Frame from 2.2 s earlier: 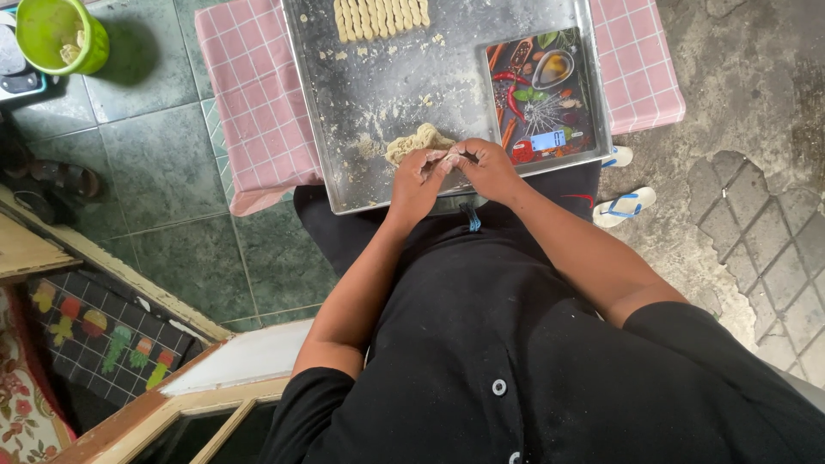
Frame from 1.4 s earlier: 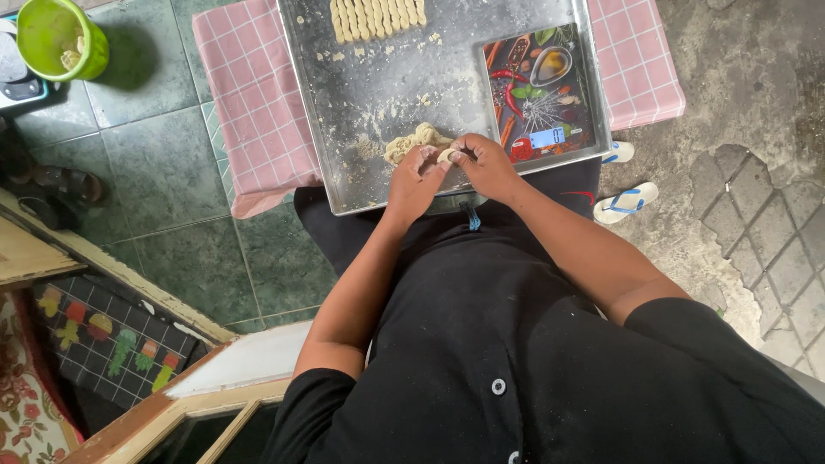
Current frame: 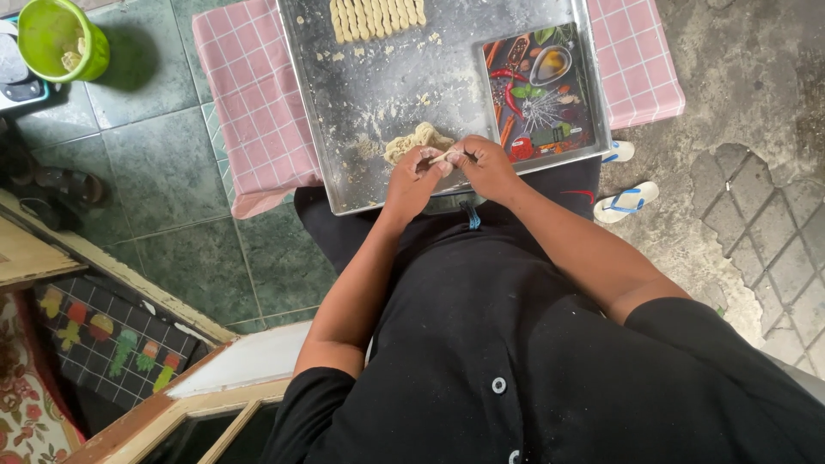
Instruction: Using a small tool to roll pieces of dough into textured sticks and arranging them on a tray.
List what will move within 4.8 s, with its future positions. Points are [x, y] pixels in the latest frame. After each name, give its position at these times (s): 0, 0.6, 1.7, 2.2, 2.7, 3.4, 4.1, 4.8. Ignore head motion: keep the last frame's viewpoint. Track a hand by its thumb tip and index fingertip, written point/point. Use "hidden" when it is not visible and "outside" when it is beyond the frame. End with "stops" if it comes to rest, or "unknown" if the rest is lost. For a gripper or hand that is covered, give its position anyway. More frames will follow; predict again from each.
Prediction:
right hand: [451, 154]/[452, 158] [456, 145]/[447, 140] [453, 156]/[454, 157] [452, 155]/[456, 154] [452, 156]/[454, 155] [454, 146]/[447, 144] [451, 158]/[452, 159] [455, 158]/[454, 134]

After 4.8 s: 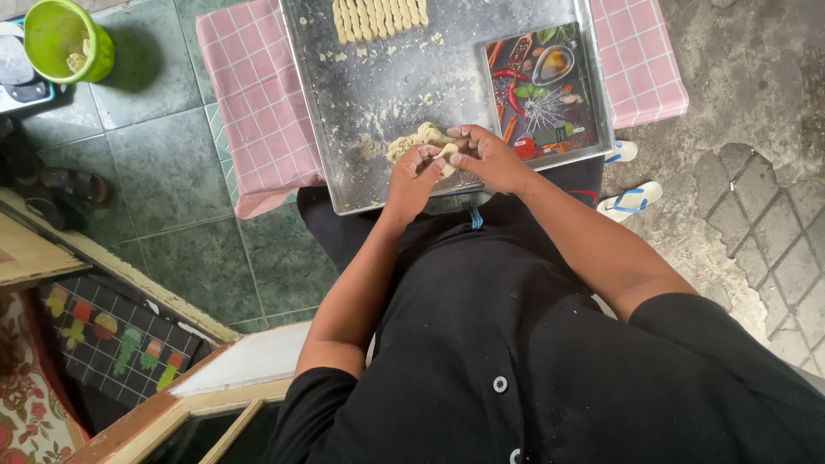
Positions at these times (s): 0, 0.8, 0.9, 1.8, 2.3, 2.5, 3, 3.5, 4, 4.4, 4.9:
left hand: [443, 157]/[442, 151] [444, 155]/[444, 150] [442, 156]/[443, 149] [442, 158]/[438, 146] [438, 154]/[433, 146] [442, 159]/[436, 148] [437, 157]/[436, 139] [435, 148]/[439, 145] [439, 147]/[423, 144] [435, 145]/[428, 141] [436, 154]/[441, 155]

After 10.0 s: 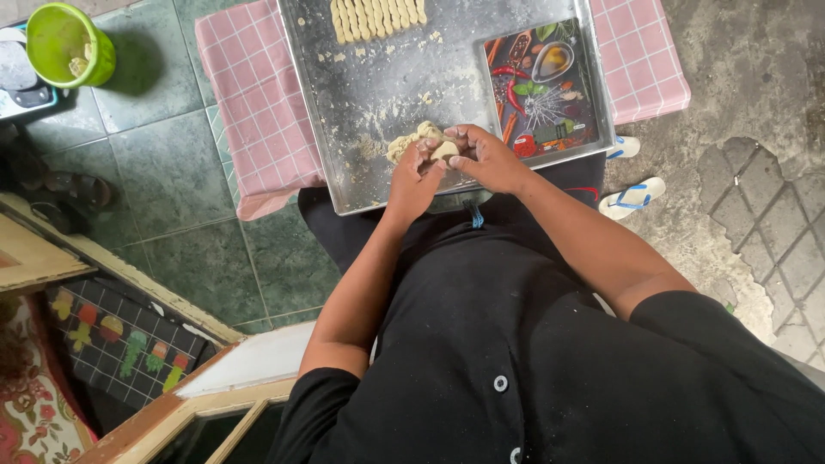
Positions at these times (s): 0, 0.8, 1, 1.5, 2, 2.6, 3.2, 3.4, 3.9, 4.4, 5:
right hand: [452, 159]/[448, 133] [451, 158]/[451, 144] [448, 163]/[453, 149] [448, 160]/[449, 140] [447, 166]/[449, 146] [451, 152]/[453, 144] [451, 152]/[454, 147] [452, 144]/[445, 140] [459, 138]/[451, 137] [455, 142]/[447, 143] [453, 149]/[450, 140]

